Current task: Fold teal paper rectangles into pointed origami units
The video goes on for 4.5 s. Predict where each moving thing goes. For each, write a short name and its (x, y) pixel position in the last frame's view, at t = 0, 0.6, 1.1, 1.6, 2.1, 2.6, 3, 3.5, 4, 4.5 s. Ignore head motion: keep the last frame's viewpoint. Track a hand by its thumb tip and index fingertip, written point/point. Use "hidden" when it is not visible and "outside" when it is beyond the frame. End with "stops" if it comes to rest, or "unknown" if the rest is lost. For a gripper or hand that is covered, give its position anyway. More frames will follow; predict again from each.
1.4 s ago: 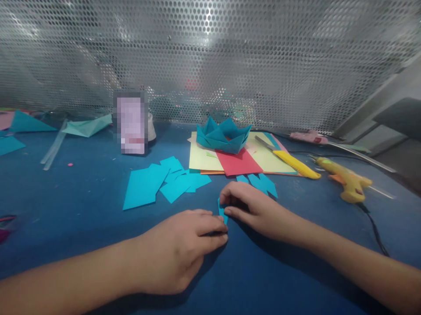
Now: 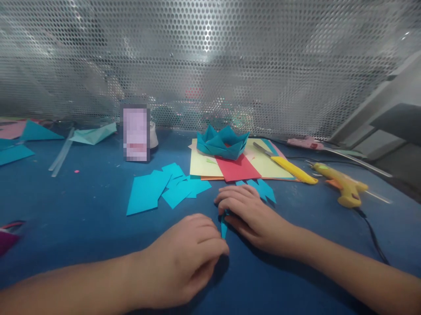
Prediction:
small pointed teal origami unit: (224, 225) (228, 210) (233, 220) (231, 215) (230, 215) (232, 215) (232, 218) (235, 208) (236, 189) (234, 191)
left hand: (217, 258)/(234, 263) (224, 226)/(204, 218) (228, 238)/(212, 221) (224, 232)/(215, 225) (221, 233)/(213, 225) (222, 233)/(215, 227) (222, 233)/(211, 223) (216, 224)/(213, 203) (204, 216)/(212, 210) (202, 217)/(213, 217)
right hand: (230, 215)/(222, 218) (228, 229)/(225, 200) (222, 239)/(228, 240) (222, 228)/(231, 235) (221, 236)/(224, 232) (220, 233)/(226, 234) (222, 228)/(227, 234) (241, 208)/(234, 212) (241, 189)/(236, 192) (235, 201)/(232, 187)

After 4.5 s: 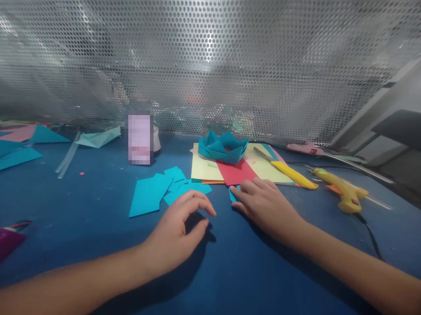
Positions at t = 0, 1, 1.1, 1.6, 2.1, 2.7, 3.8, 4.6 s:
teal paper rectangle: (145, 197) hidden hidden (172, 194) (197, 198) (221, 228) (215, 221) (221, 228)
teal paper rectangle: (161, 184) (165, 182) (166, 182) (177, 185) (199, 189) (194, 190) stops
left hand: (203, 218)/(213, 217) (164, 191)/(155, 189) (164, 192)/(156, 186) (152, 182)/(168, 177) (202, 212)/(206, 200) (207, 238)/(207, 246) (220, 234)/(210, 228) (223, 236)/(212, 221)
right hand: (234, 204)/(232, 191) (231, 206)/(226, 202) (231, 207)/(226, 204) (235, 208)/(228, 206) (234, 211)/(226, 206) (240, 220)/(229, 233) (225, 225)/(221, 204) (219, 226)/(225, 234)

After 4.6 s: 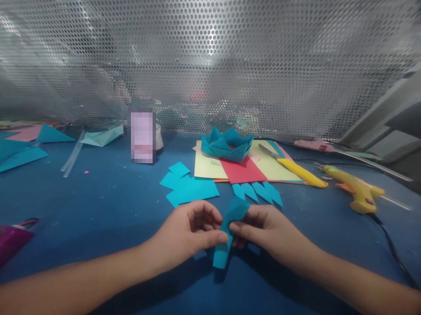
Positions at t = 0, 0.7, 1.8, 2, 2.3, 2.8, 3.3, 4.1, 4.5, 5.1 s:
teal paper rectangle: (228, 232) (227, 233) (225, 235) (223, 235) (217, 233) (215, 231) stops
left hand: (230, 239)/(218, 223) (226, 235)/(207, 227) (221, 235)/(229, 235) (219, 235)/(227, 235) (216, 232)/(224, 232) (211, 231)/(218, 232) (213, 249)/(215, 232) (205, 244)/(218, 223) (204, 251)/(220, 222) (205, 246)/(214, 231)
right hand: (226, 229)/(231, 237) (223, 236)/(233, 236) (230, 217)/(241, 224) (233, 216)/(236, 210) (233, 243)/(226, 243) (230, 237)/(219, 233) (230, 235)/(218, 233) (228, 242)/(215, 237) (226, 249)/(215, 239) (228, 241)/(216, 235)

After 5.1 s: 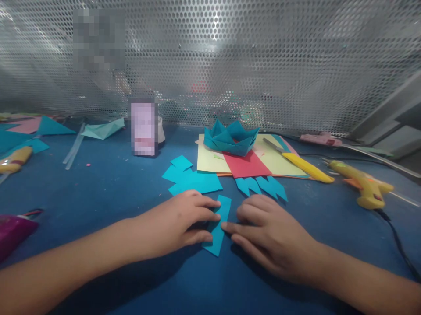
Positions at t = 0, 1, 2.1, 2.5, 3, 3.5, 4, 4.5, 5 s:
teal paper rectangle: (218, 226) (218, 224) (229, 232) (229, 219) (223, 211) (221, 210) stops
left hand: (210, 239)/(219, 225) (215, 256)/(223, 202) (228, 257)/(226, 228) (217, 232)/(220, 236) (213, 225)/(217, 231) (207, 224)/(214, 228) (210, 226)/(213, 226) (211, 231)/(214, 226) (213, 234)/(214, 225)
right hand: (235, 235)/(221, 229) (237, 230)/(222, 226) (240, 235)/(227, 236) (238, 230)/(223, 228) (227, 234)/(226, 239) (220, 227)/(228, 232) (218, 225)/(227, 229) stops

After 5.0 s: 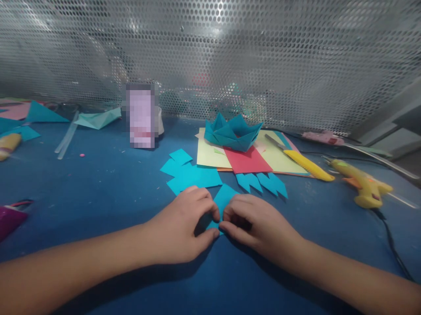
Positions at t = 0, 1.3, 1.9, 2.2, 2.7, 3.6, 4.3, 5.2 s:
teal paper rectangle: (223, 207) (226, 205) (227, 206) (227, 205) (227, 206) (229, 207) (231, 219) (253, 244)
left hand: (216, 232)/(217, 223) (214, 227)/(218, 221) (209, 225)/(216, 222) (218, 228)/(218, 223) (217, 230)/(218, 223) (216, 229)/(225, 225) (218, 237)/(230, 242) (219, 232)/(232, 234)
right hand: (222, 222)/(232, 228) (234, 238)/(233, 245) (236, 240)/(231, 243) (238, 241)/(229, 241) (239, 239)/(228, 239) (247, 231)/(250, 244) (240, 219)/(219, 200) (239, 212)/(229, 210)

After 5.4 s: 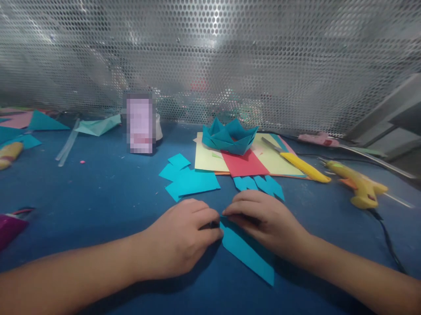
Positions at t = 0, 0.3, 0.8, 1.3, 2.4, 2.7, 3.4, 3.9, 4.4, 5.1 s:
teal paper rectangle: (245, 247) (245, 245) (245, 245) (245, 245) (243, 245) (244, 248) (244, 248) (246, 249) (243, 249) (236, 246)
right hand: (232, 213)/(225, 217) (233, 214)/(226, 221) (237, 217)/(224, 221) (244, 227)/(224, 221) (241, 224)/(239, 234) (240, 226)/(225, 225) (230, 222)/(226, 216) (231, 220)/(231, 220) (230, 220)/(228, 227) (238, 234)/(229, 234)

